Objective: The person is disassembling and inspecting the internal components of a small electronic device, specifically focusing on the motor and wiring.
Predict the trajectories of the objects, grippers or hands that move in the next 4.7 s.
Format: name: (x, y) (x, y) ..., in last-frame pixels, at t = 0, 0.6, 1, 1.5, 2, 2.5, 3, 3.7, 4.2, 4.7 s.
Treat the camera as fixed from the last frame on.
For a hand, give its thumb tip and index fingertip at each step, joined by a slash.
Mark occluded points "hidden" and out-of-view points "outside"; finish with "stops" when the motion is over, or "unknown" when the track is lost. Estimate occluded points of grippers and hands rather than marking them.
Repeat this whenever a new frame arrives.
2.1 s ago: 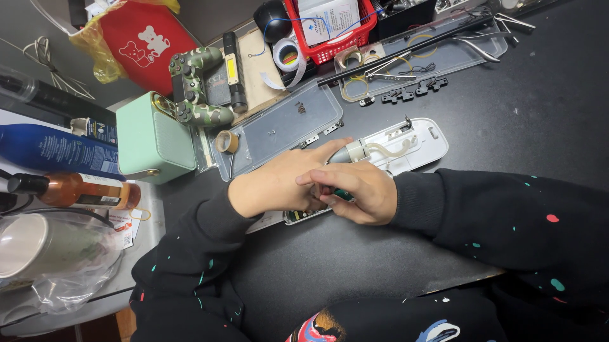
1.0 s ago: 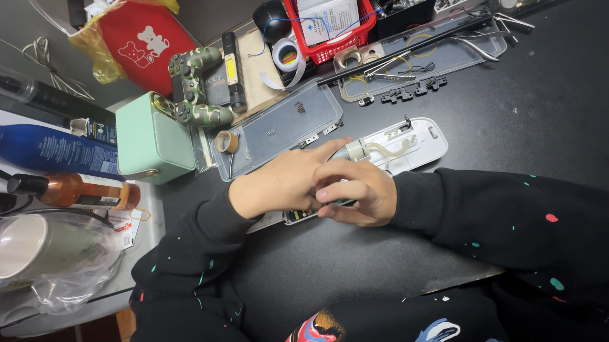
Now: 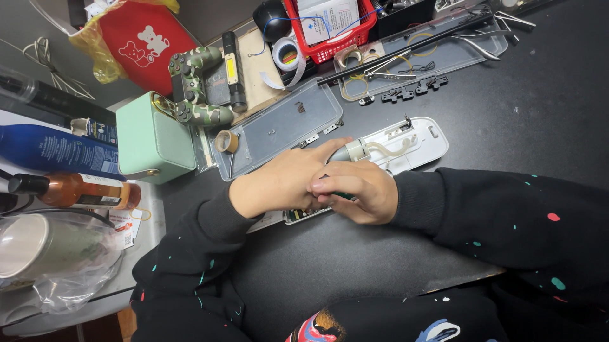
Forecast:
small black-capped screwdriver: (324, 178) (329, 175) (329, 189) (322, 181) (321, 179) (322, 177) (325, 177) (327, 177) (330, 176) (339, 170)
left hand: (326, 202)/(338, 166) (322, 208)/(350, 146) (323, 206)/(350, 145) (323, 204)/(345, 169) (320, 201)/(341, 160) (322, 206)/(350, 143) (323, 208)/(351, 142) (318, 208)/(348, 143) (319, 206)/(346, 154) (318, 205)/(329, 184)
right hand: (320, 199)/(311, 185) (328, 196)/(316, 181) (333, 193)/(321, 181) (320, 203)/(314, 189) (320, 199)/(314, 183) (324, 197)/(316, 183) (326, 196)/(318, 184) (328, 198)/(322, 185) (329, 197)/(323, 186) (340, 191)/(335, 178)

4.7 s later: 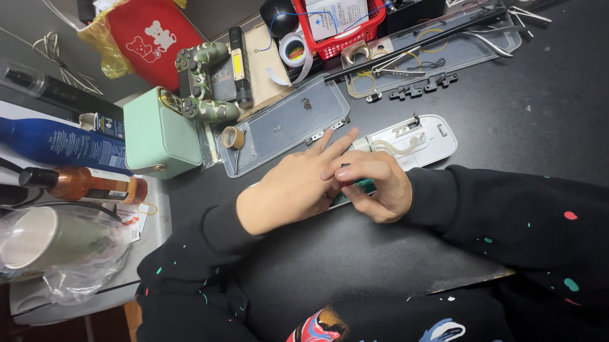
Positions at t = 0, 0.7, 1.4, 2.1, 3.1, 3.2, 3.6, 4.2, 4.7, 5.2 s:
left hand: (323, 202)/(334, 181) (327, 194)/(336, 181) (328, 193)/(343, 174) (317, 192)/(320, 181) (291, 145)/(279, 145) (285, 142)/(275, 143) (264, 135)/(266, 132) (255, 122)/(258, 123) (255, 122)/(258, 121) (268, 120)/(269, 120)
right hand: (346, 189)/(340, 175) (346, 192)/(338, 178) (344, 191)/(335, 177) (346, 197)/(335, 188) (342, 193)/(331, 187) stops

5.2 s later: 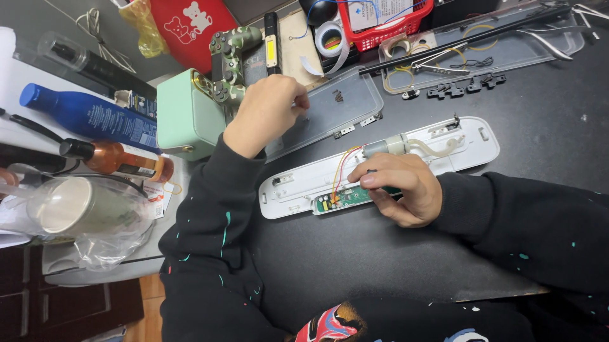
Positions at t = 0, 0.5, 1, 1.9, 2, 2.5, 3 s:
left hand: (298, 112)/(299, 111) (290, 106)/(299, 111) (289, 102)/(304, 105) (292, 105)/(307, 110) (284, 106)/(306, 110) (279, 110)/(305, 112) (332, 136)/(337, 133)

